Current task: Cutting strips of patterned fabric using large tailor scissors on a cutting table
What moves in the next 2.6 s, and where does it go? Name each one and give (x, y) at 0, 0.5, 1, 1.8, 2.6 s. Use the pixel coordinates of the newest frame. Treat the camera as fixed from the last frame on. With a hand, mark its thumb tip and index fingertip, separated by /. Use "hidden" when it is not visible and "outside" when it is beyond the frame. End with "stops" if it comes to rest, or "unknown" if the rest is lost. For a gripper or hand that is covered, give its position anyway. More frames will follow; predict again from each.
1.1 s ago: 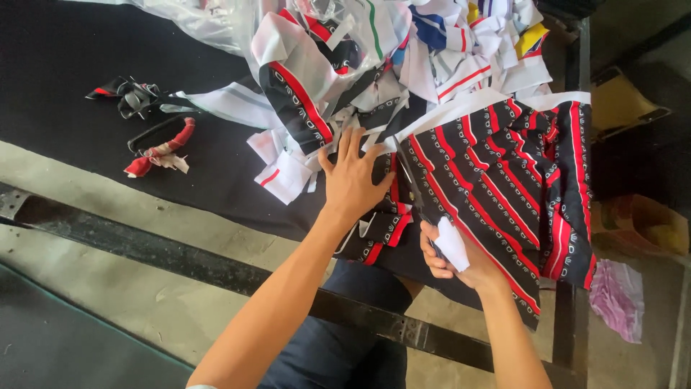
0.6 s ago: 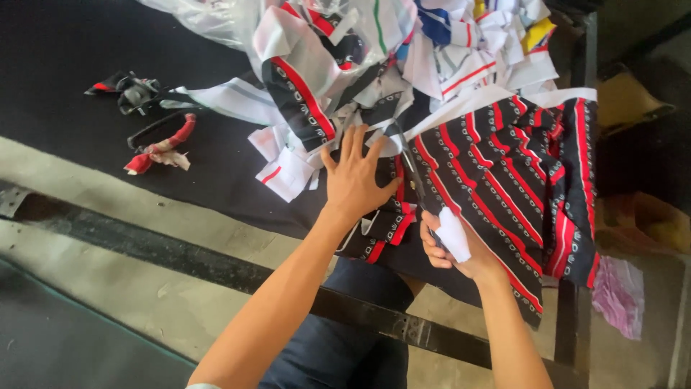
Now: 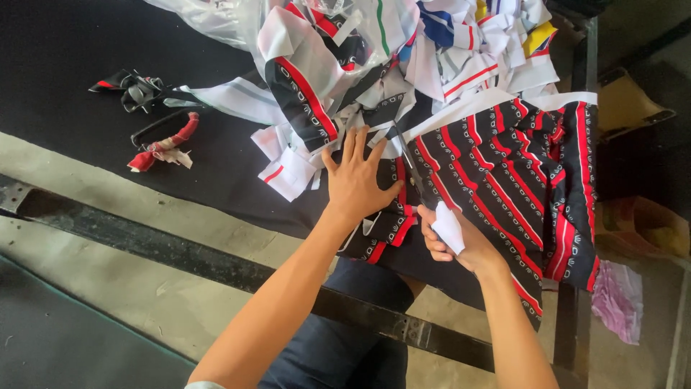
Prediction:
large tailor scissors with white-wrapped handle: (425, 192) (421, 193) (422, 190) (422, 193) (525, 209)
left hand: (398, 184)/(383, 143) (398, 185)/(381, 143) (398, 185)/(382, 143) (395, 182)/(385, 147) (403, 208)/(404, 171)
right hand: (453, 205)/(434, 232) (447, 213)/(433, 233) (453, 205)/(431, 227) (449, 207)/(434, 227) (512, 236)/(493, 258)

